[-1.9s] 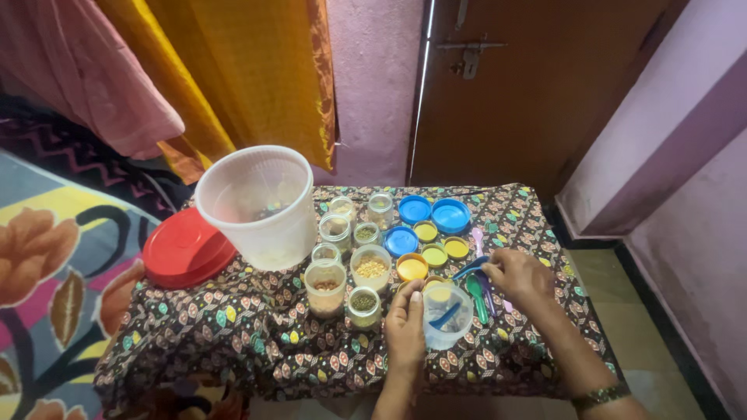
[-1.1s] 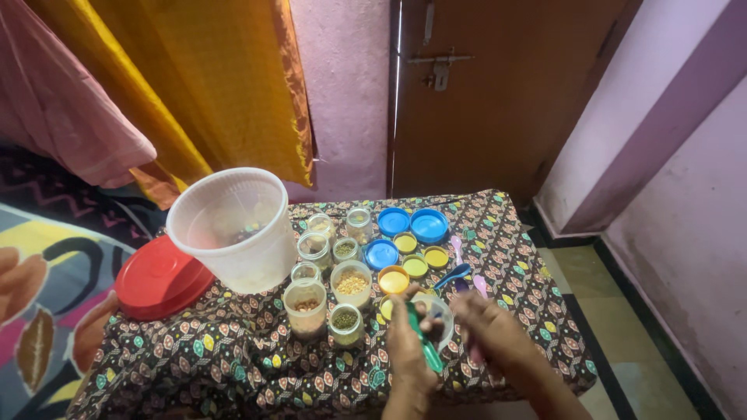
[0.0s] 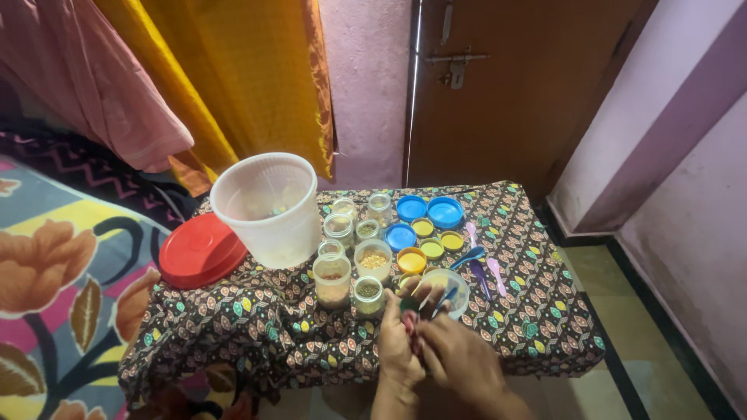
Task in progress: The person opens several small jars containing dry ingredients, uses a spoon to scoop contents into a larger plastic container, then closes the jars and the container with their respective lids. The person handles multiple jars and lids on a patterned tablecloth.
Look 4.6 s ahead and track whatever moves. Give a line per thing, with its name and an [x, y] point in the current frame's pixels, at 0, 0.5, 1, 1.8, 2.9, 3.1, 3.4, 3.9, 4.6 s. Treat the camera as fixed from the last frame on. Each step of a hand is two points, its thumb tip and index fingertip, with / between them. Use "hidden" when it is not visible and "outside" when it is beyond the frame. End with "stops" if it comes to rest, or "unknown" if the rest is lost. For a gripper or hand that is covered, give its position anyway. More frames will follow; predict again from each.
green plastic spoon: [409, 307] [397, 316] [395, 320] [442, 284] [446, 297] stops
dark purple plastic spoon: [481, 278] [481, 278] [481, 278] [481, 278] [481, 278] [478, 275] [452, 285] [428, 300] [394, 320]
small maroon cloth: [411, 323] [414, 356] [406, 363] hidden hidden hidden [477, 342] [425, 295] [409, 342]
left hand: [386, 294]/[415, 280] [369, 295]/[390, 292] [365, 302]/[389, 306] [399, 270]/[420, 270] [407, 275]/[413, 268] [413, 272]/[420, 265] [435, 273]/[447, 262] [403, 291]/[431, 273] [370, 296]/[396, 286]
right hand: [422, 345]/[419, 324] [429, 369]/[425, 355] [416, 367]/[412, 357] [467, 279]/[466, 285] [485, 289]/[496, 290] [482, 297]/[487, 305] [465, 313]/[468, 323] [431, 313]/[430, 297] [413, 353]/[413, 340]

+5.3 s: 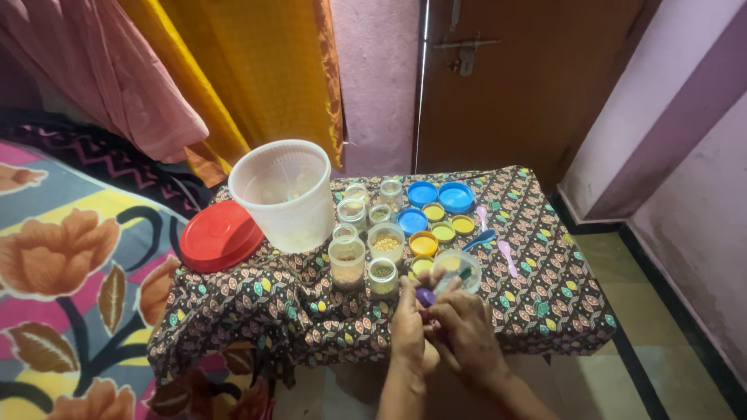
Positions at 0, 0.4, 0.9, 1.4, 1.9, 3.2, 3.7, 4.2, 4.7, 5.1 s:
dark purple plastic spoon: [427, 299] [441, 302] [445, 306] [453, 279] stops
blue plastic spoon: [480, 240] [480, 240] [480, 240] [480, 240] [477, 240] [452, 275] [443, 298] [439, 331] [407, 307] [408, 310]
small maroon cloth: hidden hidden [478, 341] hidden hidden hidden [458, 266] [432, 301] [427, 330] [420, 304]
left hand: [401, 285]/[427, 278] [446, 296]/[452, 282] [393, 265]/[411, 281] [418, 256]/[425, 246] [434, 256]/[436, 247] [437, 266]/[447, 248] [416, 280]/[432, 261] [409, 288]/[430, 272] [379, 283]/[398, 272] [400, 291]/[420, 277]
right hand: [427, 328]/[432, 313] [437, 256]/[432, 250] [463, 296]/[456, 307] [463, 270]/[467, 268] [490, 241]/[496, 239] [452, 272]/[448, 241] [454, 277]/[452, 257] [430, 300]/[432, 289] [434, 342]/[427, 319] [426, 313]/[421, 296]

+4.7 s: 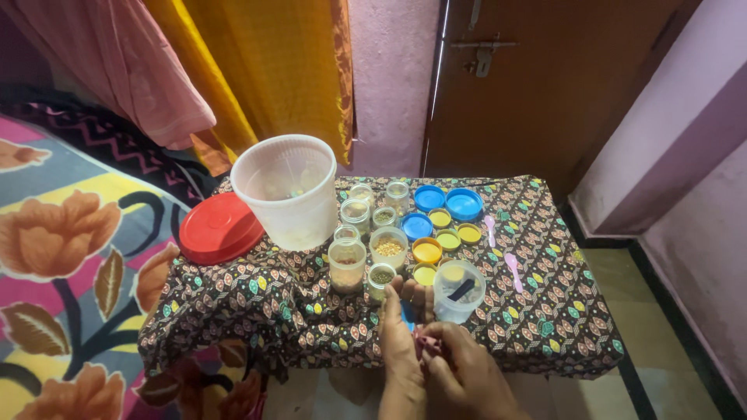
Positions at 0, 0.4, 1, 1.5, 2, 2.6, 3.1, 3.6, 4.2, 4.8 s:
blue plastic spoon: [407, 317] [408, 320] [410, 323] [447, 325] [437, 282] [457, 292] [462, 286] stops
pink plastic spoon: [514, 271] [514, 271] [514, 271] [514, 271] [514, 271] [514, 271] [513, 263] [480, 278] hidden hidden
small maroon cloth: [427, 343] [422, 315] [453, 319] hidden hidden hidden hidden [513, 329] [431, 300] hidden
left hand: [380, 289]/[399, 279] [401, 298]/[422, 284] [395, 284]/[388, 268] [440, 293]/[436, 277] [430, 272]/[421, 263] [422, 272]/[424, 261] [441, 267]/[444, 258] [457, 263]/[465, 256] [414, 284]/[431, 270] [406, 282]/[424, 266]
right hand: [434, 356]/[428, 332] [427, 324]/[423, 307] [444, 328]/[443, 312] [436, 275]/[428, 254] [460, 294]/[462, 286] [460, 277]/[464, 278] [513, 281]/[527, 280] [490, 306]/[487, 310] [437, 306]/[428, 286] [428, 299]/[429, 287]

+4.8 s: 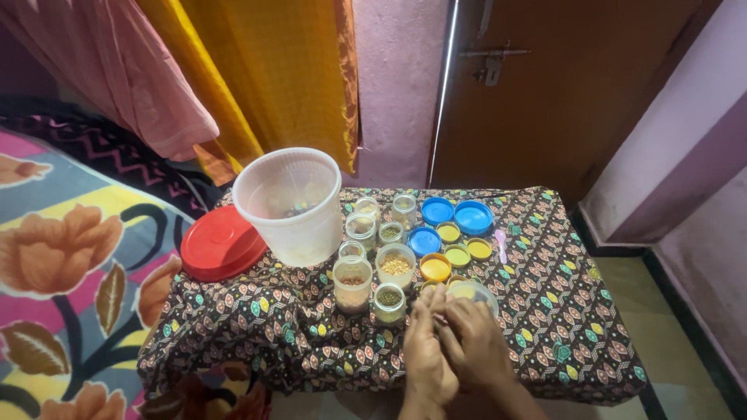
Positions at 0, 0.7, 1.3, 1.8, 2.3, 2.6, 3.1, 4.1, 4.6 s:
pink plastic spoon: hidden [440, 335] [463, 277] [465, 309] [470, 305] stops
pink plastic spoon: [502, 244] [502, 244] [502, 244] [502, 244] [502, 244] [503, 240] [501, 252] [498, 285] [487, 286]
left hand: [413, 304]/[431, 286] [408, 303]/[421, 291] [423, 294]/[429, 284] [433, 301]/[439, 293] [458, 293]/[459, 282] [467, 296]/[467, 285] [476, 283]/[473, 269] [495, 291]/[492, 281] [466, 289]/[475, 275]
right hand: [436, 324]/[437, 311] [453, 309]/[448, 314] [496, 281]/[492, 284] [468, 298]/[476, 296] [509, 255]/[510, 250] [500, 259]/[509, 254] [506, 282]/[508, 285] [501, 290]/[489, 270] [489, 295]/[475, 275]

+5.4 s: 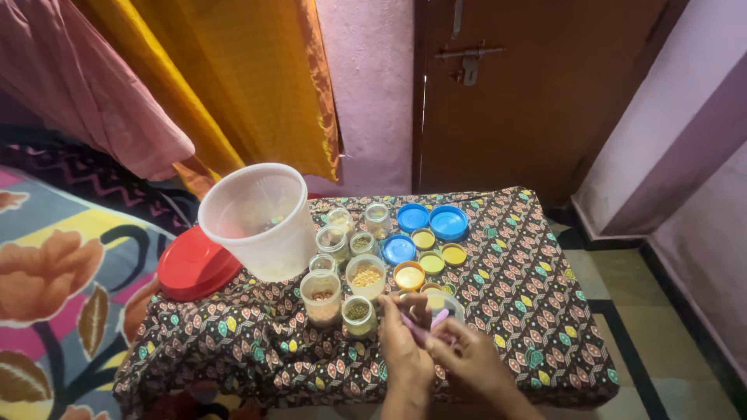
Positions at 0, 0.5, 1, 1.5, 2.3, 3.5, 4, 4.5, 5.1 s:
pink plastic spoon: [418, 333] [449, 299] [433, 327] [429, 318] [429, 318] hidden hidden [432, 314] hidden
small maroon cloth: [454, 345] hidden hidden hidden [496, 260] [489, 254] hidden hidden hidden
clear plastic jar: [444, 314] [440, 325] [433, 337] [441, 332] [441, 330] [441, 330] [441, 330] [445, 322] [441, 334]
large blue lid: [448, 222] [448, 222] [448, 222] [448, 222] [448, 222] [458, 208] [466, 231] [459, 275] [433, 315]
left hand: [379, 298]/[405, 296] [420, 322]/[420, 297] [419, 329]/[418, 311] [426, 327]/[420, 309] [446, 256]/[440, 245] [452, 230]/[458, 228] [447, 258]/[461, 254] [419, 332]/[397, 279] [432, 363]/[412, 307]
right hand: [430, 343]/[432, 342] [464, 285]/[465, 281] [432, 315]/[441, 309] [441, 288]/[444, 282] [491, 230]/[489, 240] [483, 228]/[478, 222] [511, 224]/[464, 242] [463, 283]/[462, 246] [437, 352]/[420, 291]

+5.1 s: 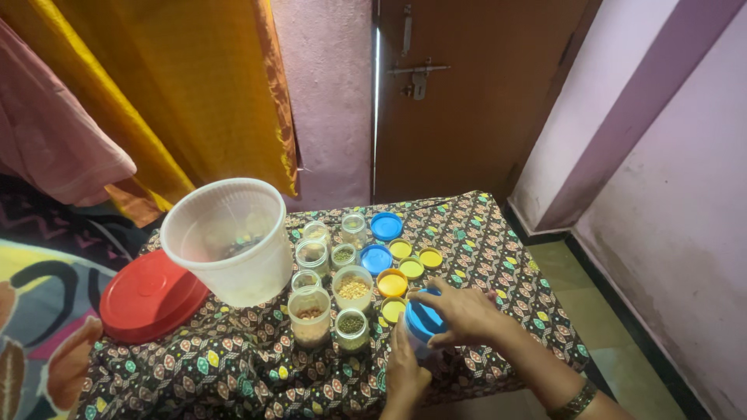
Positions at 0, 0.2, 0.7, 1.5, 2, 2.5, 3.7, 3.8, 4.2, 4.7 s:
pink plastic spoon: hidden hidden hidden hidden [408, 317] [389, 334] [385, 342] [390, 343] hidden hidden
pink plastic spoon: hidden hidden hidden hidden [401, 311] [384, 337] [382, 346] [386, 347] hidden hidden
clear plastic jar: [420, 337] [422, 336] [427, 347] [419, 330] [409, 321] [397, 320] [394, 324] [395, 321] [396, 323] [406, 329]
large blue lid: [427, 317] [427, 317] [427, 319] [429, 302] [470, 269] [459, 273] [436, 298] [428, 300] [412, 309] [416, 308]
left hand: [423, 367]/[398, 313] [441, 355]/[399, 314] [444, 354]/[394, 317] [444, 347]/[398, 303] [421, 340]/[372, 302] [402, 325]/[363, 300] [392, 343]/[351, 313] [394, 346]/[354, 310] [411, 352]/[366, 302] [418, 362]/[375, 300]
right hand: [435, 353]/[410, 295] [436, 353]/[411, 296] [461, 271]/[465, 266] [425, 331]/[415, 279] [505, 248]/[464, 248] [499, 252]/[450, 253] [455, 307]/[435, 262] [439, 316]/[428, 261] [407, 340]/[403, 277] [413, 323]/[397, 282]

